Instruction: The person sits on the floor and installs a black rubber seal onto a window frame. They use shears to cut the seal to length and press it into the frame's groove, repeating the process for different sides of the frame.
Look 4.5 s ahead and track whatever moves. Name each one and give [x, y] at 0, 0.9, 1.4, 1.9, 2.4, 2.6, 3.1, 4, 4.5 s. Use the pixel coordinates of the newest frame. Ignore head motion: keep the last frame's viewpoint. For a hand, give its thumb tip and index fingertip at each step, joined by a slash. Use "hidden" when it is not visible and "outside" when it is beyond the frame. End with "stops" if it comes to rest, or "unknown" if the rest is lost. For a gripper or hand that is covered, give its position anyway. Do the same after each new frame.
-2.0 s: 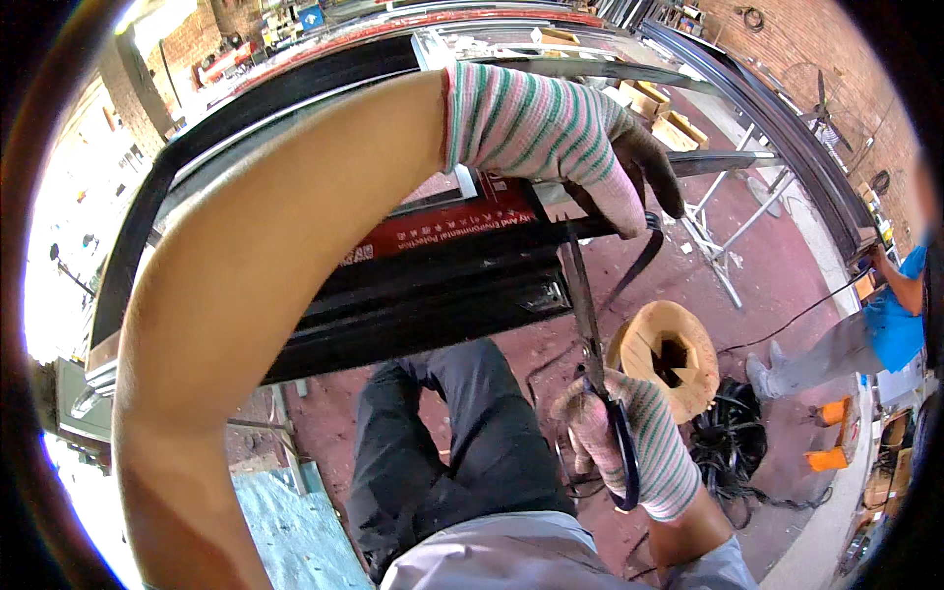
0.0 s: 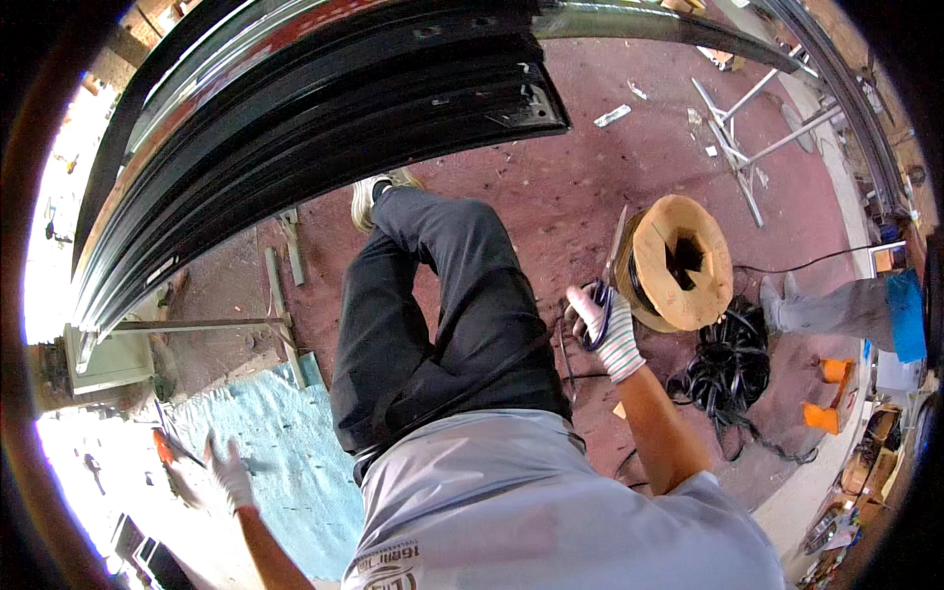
large shears with dark blue handles: [606, 280] [608, 283] [600, 293] [575, 259] [590, 239] [588, 235] [597, 235] [600, 224] [601, 223]
left hand: [227, 448]/[207, 436] [486, 69]/[523, 15] [352, 73]/[351, 56] [414, 55]/[444, 31] [446, 43]/[448, 38] [442, 38]/[439, 40] [447, 39]/[446, 37] [446, 43]/[440, 32] [440, 42]/[443, 29]
right hand: [570, 289]/[575, 306] [548, 307]/[550, 311] [530, 322]/[540, 314] [516, 303]/[530, 297] [536, 296]/[557, 282] [536, 281]/[550, 279] [545, 276]/[569, 281] [548, 270]/[579, 275] [552, 269]/[572, 280]

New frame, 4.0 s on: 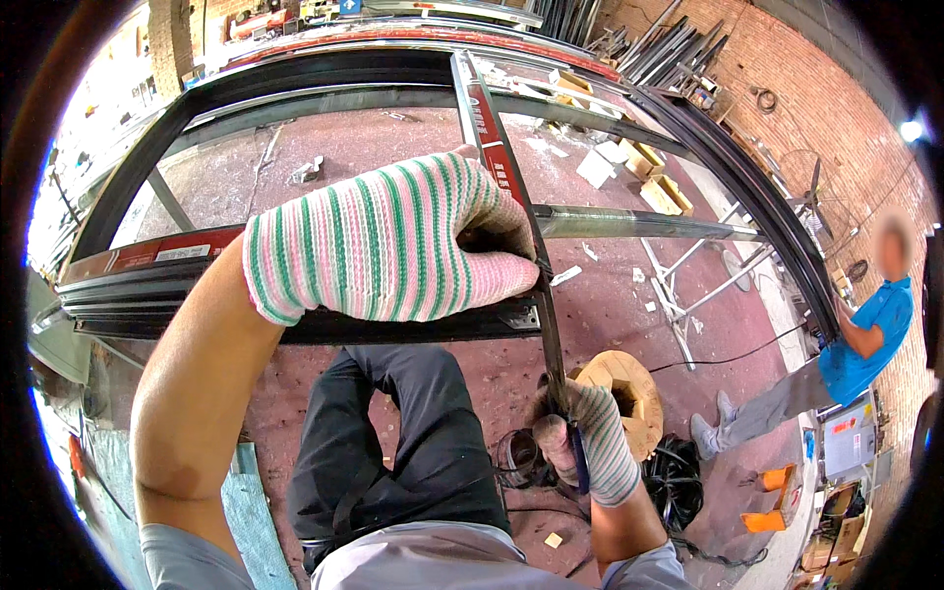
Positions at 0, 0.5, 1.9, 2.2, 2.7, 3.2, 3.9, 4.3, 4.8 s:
black window frame with red tape: [310, 206] [310, 206] [310, 206] [310, 206] [310, 206] [310, 206] [310, 206] [369, 159] [334, 179]
large shears with dark blue handles: [559, 386] [559, 385] [572, 402] [560, 405] [559, 400] [547, 404] [548, 403] [550, 409] [564, 415]
left hand: [509, 281]/[500, 263] [508, 281]/[502, 261] [505, 255]/[519, 224] [516, 257]/[505, 178] [487, 257]/[513, 198] [488, 262]/[523, 213] [466, 269]/[511, 215] [484, 272]/[417, 225] [424, 264]/[392, 225]
right hand: [523, 414]/[541, 418] [525, 413]/[535, 421] [535, 429]/[531, 427] [531, 425]/[527, 430] [523, 426]/[520, 426] [517, 423]/[512, 425] [516, 426]/[509, 429] [522, 431]/[516, 435] [539, 431]/[526, 444]

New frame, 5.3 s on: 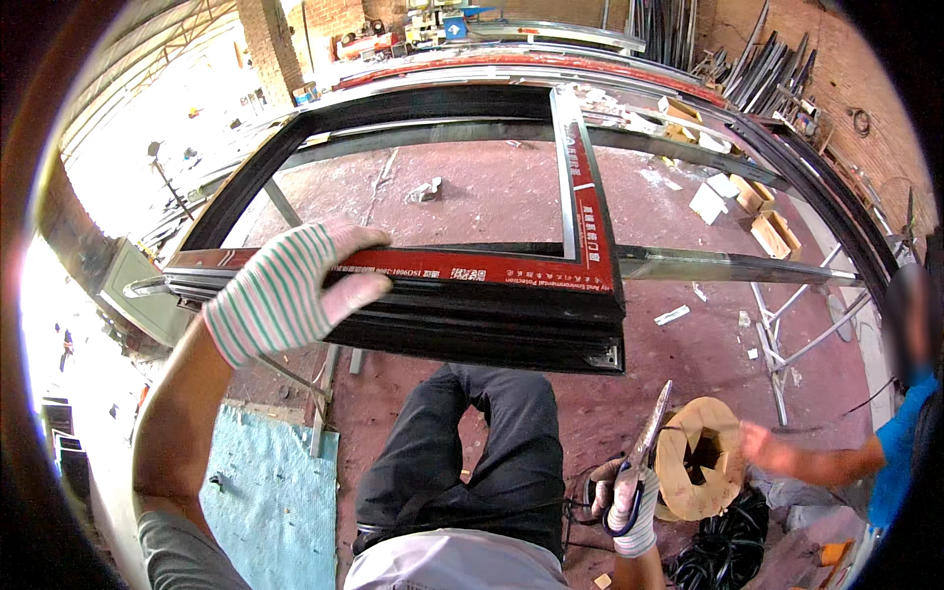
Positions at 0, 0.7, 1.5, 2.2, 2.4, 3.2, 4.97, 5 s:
black window frame with red tape: [420, 221] [455, 242] [442, 244] [410, 308] stops
large shears with dark blue handles: [640, 457] [712, 464] [671, 442] [517, 496] [467, 500] [664, 426] [573, 485] [573, 485]
long black rubber seal strip: hidden hidden hidden hidden hidden [460, 467] [508, 490] [508, 490]
left hand: [383, 285]/[382, 239] [417, 334]/[422, 273] [364, 394]/[391, 311] [243, 376]/[237, 358] [393, 510]/[397, 502] [327, 479]/[329, 480] [488, 480]/[503, 480] [490, 479]/[508, 481]
right hand: [619, 469]/[600, 477] [697, 481]/[665, 472] [637, 459]/[624, 451] [495, 516]/[505, 507] [467, 522]/[480, 505] [639, 443]/[651, 441] [523, 505]/[526, 498] [523, 509]/[525, 500]

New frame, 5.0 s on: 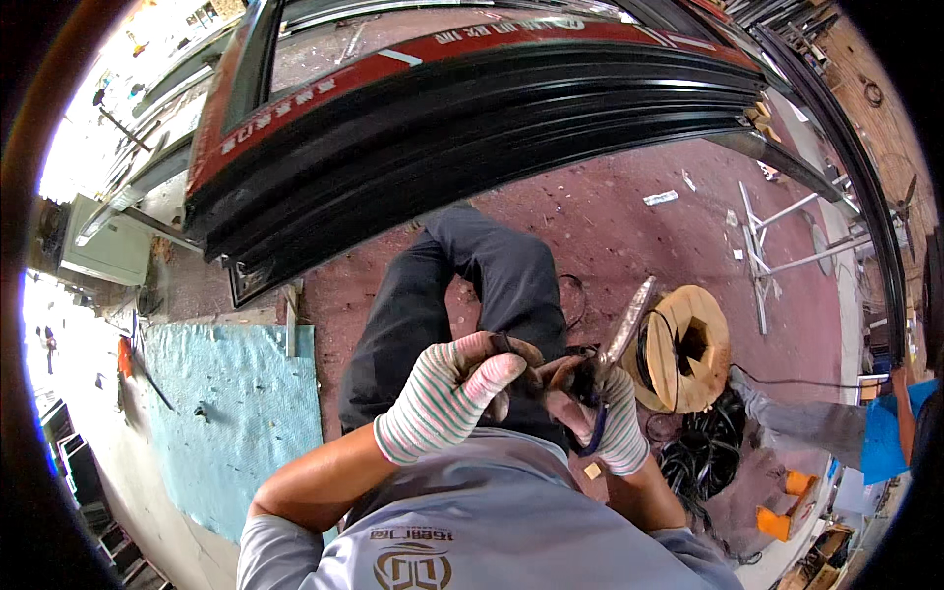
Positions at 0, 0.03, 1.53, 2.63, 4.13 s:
large shears with dark blue handles: [606, 366] [605, 366] [568, 419] [564, 421] [561, 431]
long black rubber seal strip: [534, 372] [534, 373] [509, 357] [512, 356] [517, 366]
left hand: [518, 360]/[529, 359] [520, 359]/[534, 360] [512, 367]/[515, 374] [512, 364]/[519, 376] [517, 370]/[523, 388]
right hand: [548, 391]/[550, 382] [548, 395]/[549, 384] [552, 458]/[565, 448] [554, 458]/[562, 463] [542, 462]/[549, 454]

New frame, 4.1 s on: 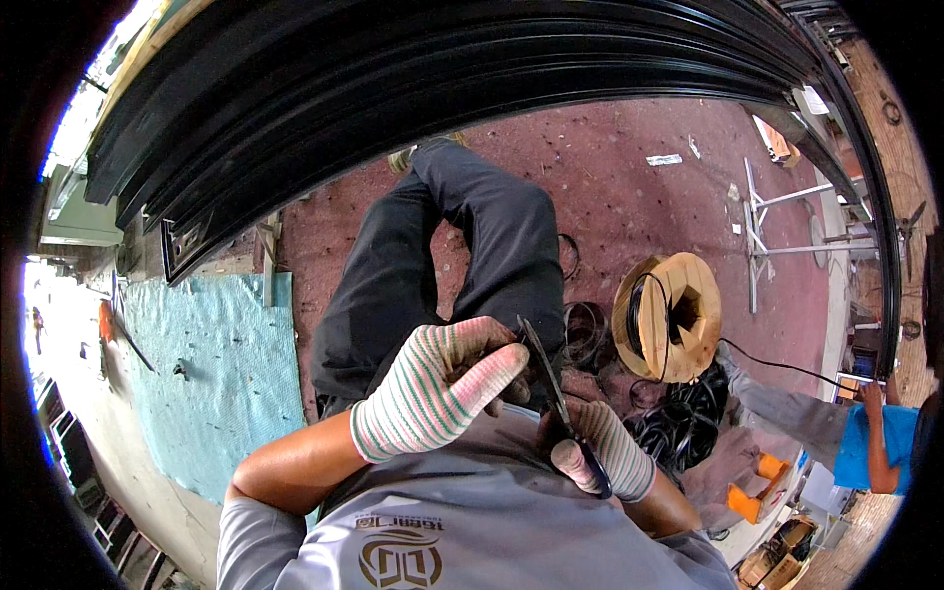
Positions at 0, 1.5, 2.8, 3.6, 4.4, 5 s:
black window frame with red tape: [443, 52] [443, 52] [443, 52] outside outside outside
large shears with dark blue handles: [561, 413] [556, 232] hidden hidden hidden hidden
long black rubber seal strip: [518, 342] [469, 364] [185, 244] [179, 214] [167, 213] [202, 161]
left hand: [519, 349]/[523, 367] [456, 348]/[472, 353] [173, 332]/[167, 307] unknown
right hand: [540, 452]/[544, 435] [513, 237]/[538, 228] [258, 256]/[201, 159] [212, 80]/outside [161, 169]/[225, 2] [232, 121]/outside

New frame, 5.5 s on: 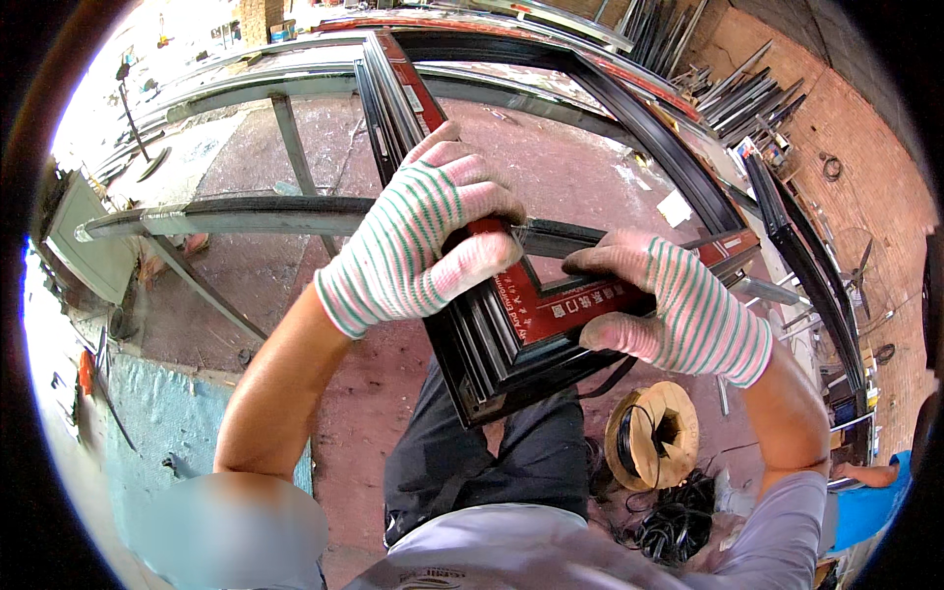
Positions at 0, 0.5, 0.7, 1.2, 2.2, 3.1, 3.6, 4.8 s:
black window frame with red tape: [546, 221] [543, 216] [542, 218] [540, 212] [522, 210] [495, 217] stops
long black rubber seal strip: [612, 379] [628, 376] [630, 371] [648, 360] [684, 359] [735, 316] [723, 344] [708, 353]
left hand: [514, 263]/[511, 218] [493, 342]/[516, 225] [486, 337]/[512, 227] [502, 344]/[509, 232] [337, 369]/[365, 231] [721, 322]/[712, 284] [733, 342]/[704, 312] [722, 333]/[697, 300]
right hand: [585, 347]/[582, 265] [596, 336]/[592, 269] [608, 337]/[600, 266] [636, 316]/[657, 254] [702, 366]/[723, 340] [720, 311]/[747, 300] [658, 414]/[679, 397] [563, 304]/[566, 299]

